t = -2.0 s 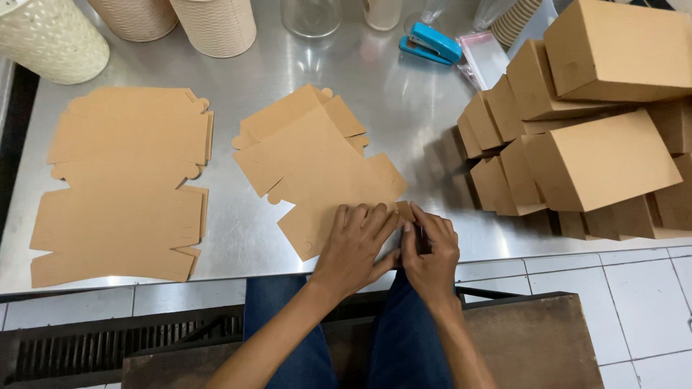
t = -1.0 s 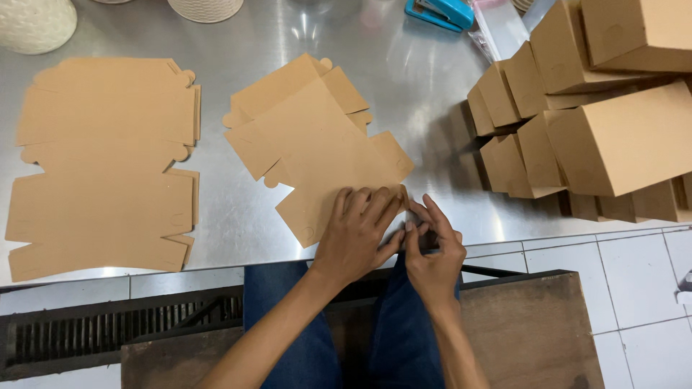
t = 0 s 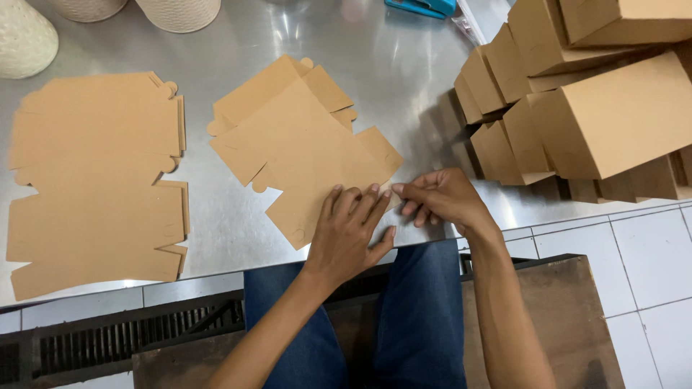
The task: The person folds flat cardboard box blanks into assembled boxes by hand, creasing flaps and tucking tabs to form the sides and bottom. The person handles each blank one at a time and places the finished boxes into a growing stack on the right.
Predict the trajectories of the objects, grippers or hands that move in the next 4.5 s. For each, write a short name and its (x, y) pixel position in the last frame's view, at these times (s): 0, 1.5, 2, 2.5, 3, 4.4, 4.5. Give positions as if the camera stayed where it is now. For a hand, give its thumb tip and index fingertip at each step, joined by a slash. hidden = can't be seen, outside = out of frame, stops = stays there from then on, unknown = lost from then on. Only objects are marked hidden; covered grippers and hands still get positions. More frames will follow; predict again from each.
flat brown cardboard box blank: (306, 151) (308, 152) (307, 153) (309, 157) (311, 159) (316, 165) (317, 164)
left hand: (393, 227)/(388, 194) (393, 229)/(389, 197) (392, 230)/(388, 198) (396, 233)/(391, 201) (390, 239)/(387, 202) (339, 247)/(328, 242) (337, 247)/(337, 248)
right hand: (395, 188)/(401, 198) (400, 198)/(410, 208) (403, 202)/(413, 208) (397, 189)/(411, 207) stops

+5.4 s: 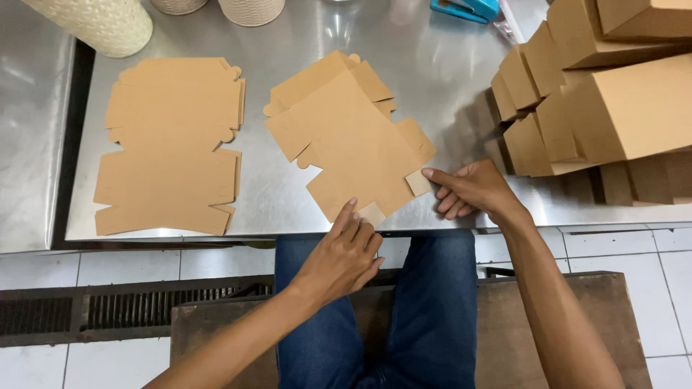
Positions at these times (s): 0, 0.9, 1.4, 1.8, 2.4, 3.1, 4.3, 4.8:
flat brown cardboard box blank: (350, 140) (351, 143) (351, 145) (350, 156) (397, 281) (367, 189) (364, 171) (361, 172)
left hand: (387, 256)/(371, 240) (376, 266)/(374, 240) (358, 242)/(367, 214) (364, 239)/(368, 234) (279, 261)/(243, 267) (314, 136)/(311, 117) (313, 172)/(319, 156) (326, 201)/(326, 189)
right hand: (425, 173)/(437, 197) (431, 184)/(440, 195) (445, 181)/(446, 176) (433, 201)/(417, 174) (496, 237)/(522, 219) (407, 121)/(417, 115) (391, 137)/(393, 120) (391, 156)/(392, 132)

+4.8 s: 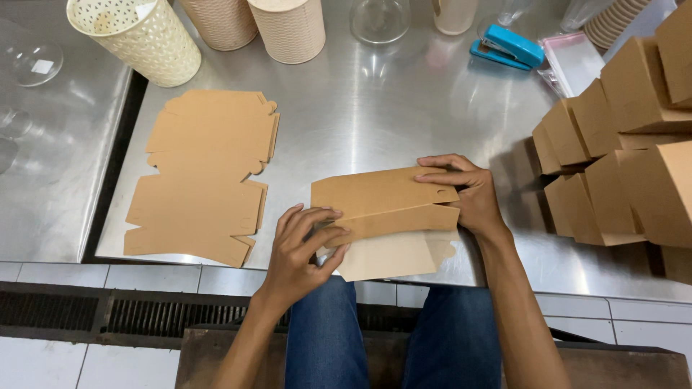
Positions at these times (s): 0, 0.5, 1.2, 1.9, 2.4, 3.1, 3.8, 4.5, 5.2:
flat brown cardboard box blank: (384, 219) (386, 195) (381, 187) (382, 200) (378, 200) (377, 190) (375, 187) (377, 190) (379, 192)
left hand: (345, 245)/(346, 234) (353, 221)/(341, 190) (382, 296)/(382, 245) (364, 254)/(348, 231) (389, 290)/(387, 263) (385, 298)/(388, 259) (382, 275)/(384, 256) (384, 292)/(387, 257) (399, 307)/(393, 260)
right hand: (416, 205)/(420, 180) (436, 163)/(436, 147) (476, 216)/(476, 196) (448, 276)/(439, 260) (397, 298)/(392, 268) (401, 317)/(391, 268) (411, 286)/(399, 256) (416, 291)/(398, 260) (410, 288)/(397, 265)

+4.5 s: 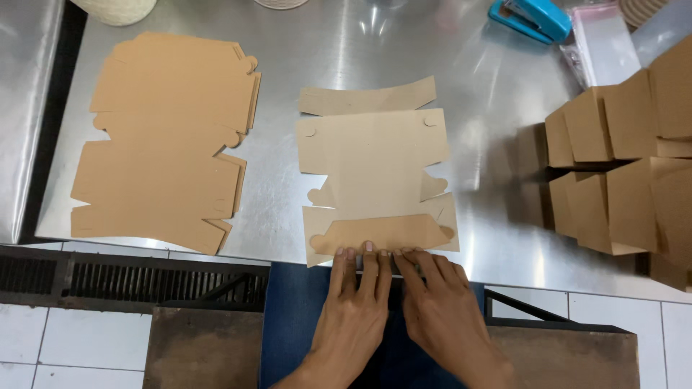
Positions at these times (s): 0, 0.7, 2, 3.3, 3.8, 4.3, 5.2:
flat brown cardboard box blank: (376, 175) (379, 179) (378, 183) outside (363, 271) (368, 263) (372, 252)
left hand: (377, 288)/(383, 252) (391, 302)/(389, 255) (377, 300)/(387, 264) (355, 310)/(368, 281) (350, 202)/(366, 187) (387, 259)/(377, 200) (386, 257)/(380, 194)
right hand: (411, 288)/(395, 255) (406, 286)/(394, 261) (401, 295)/(393, 274) (466, 311)/(475, 302) (430, 214)/(418, 208) (401, 256)/(387, 209) (396, 250)/(383, 177)

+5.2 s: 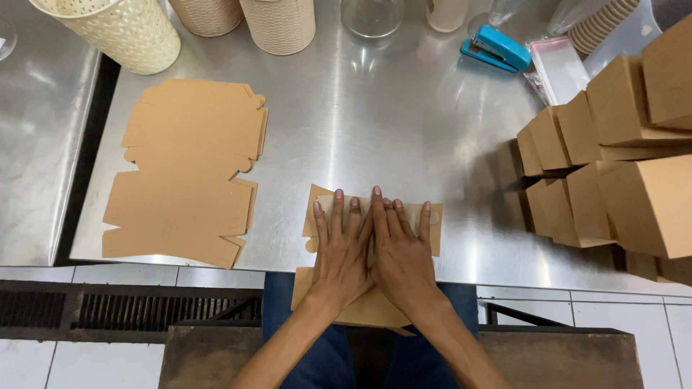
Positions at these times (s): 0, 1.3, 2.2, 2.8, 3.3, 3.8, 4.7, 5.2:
flat brown cardboard box blank: (371, 257) (371, 248) (372, 256) (373, 264) (366, 260) (382, 260) (372, 202) (384, 193)
left hand: (384, 262)/(375, 205) (384, 253)/(379, 200) (376, 256)/(393, 248) (377, 252)/(384, 214) (370, 233)/(375, 200) (352, 201)/(362, 191) (359, 276)/(363, 266) (358, 273)/(363, 262)
right hand: (392, 255)/(376, 190) (389, 252)/(385, 205) (378, 252)/(386, 206) (386, 250)/(386, 208) (393, 243)/(387, 209) (404, 199)/(396, 190) (402, 278)/(399, 266) (398, 259)/(402, 233)

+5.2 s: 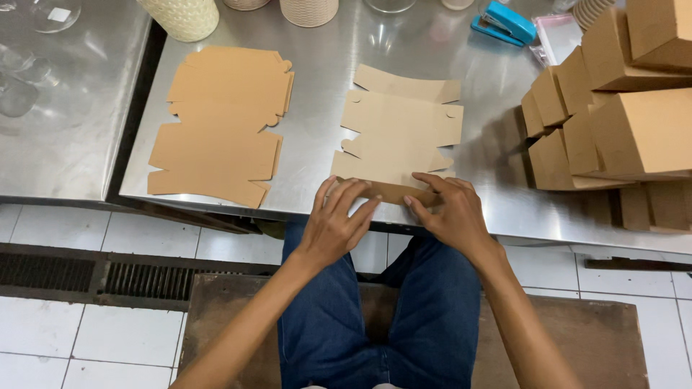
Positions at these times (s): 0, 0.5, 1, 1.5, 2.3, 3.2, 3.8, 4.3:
flat brown cardboard box blank: (398, 138) (405, 132) (407, 127) (399, 132) (395, 130) (395, 136) (401, 132) (374, 152)
left hand: (372, 211)/(377, 198) (393, 220)/(396, 193) (401, 229)/(397, 190) (398, 242)/(396, 196) (384, 238)/(396, 195) (381, 240)/(394, 200) (370, 197)/(370, 169) (364, 209)/(375, 202)
right hand: (409, 200)/(413, 177) (410, 202)/(407, 202) (404, 211)/(400, 197) (402, 227)/(400, 198) (403, 229)/(399, 197) (392, 236)/(400, 202) (396, 230)/(400, 201) (434, 227)/(468, 176)

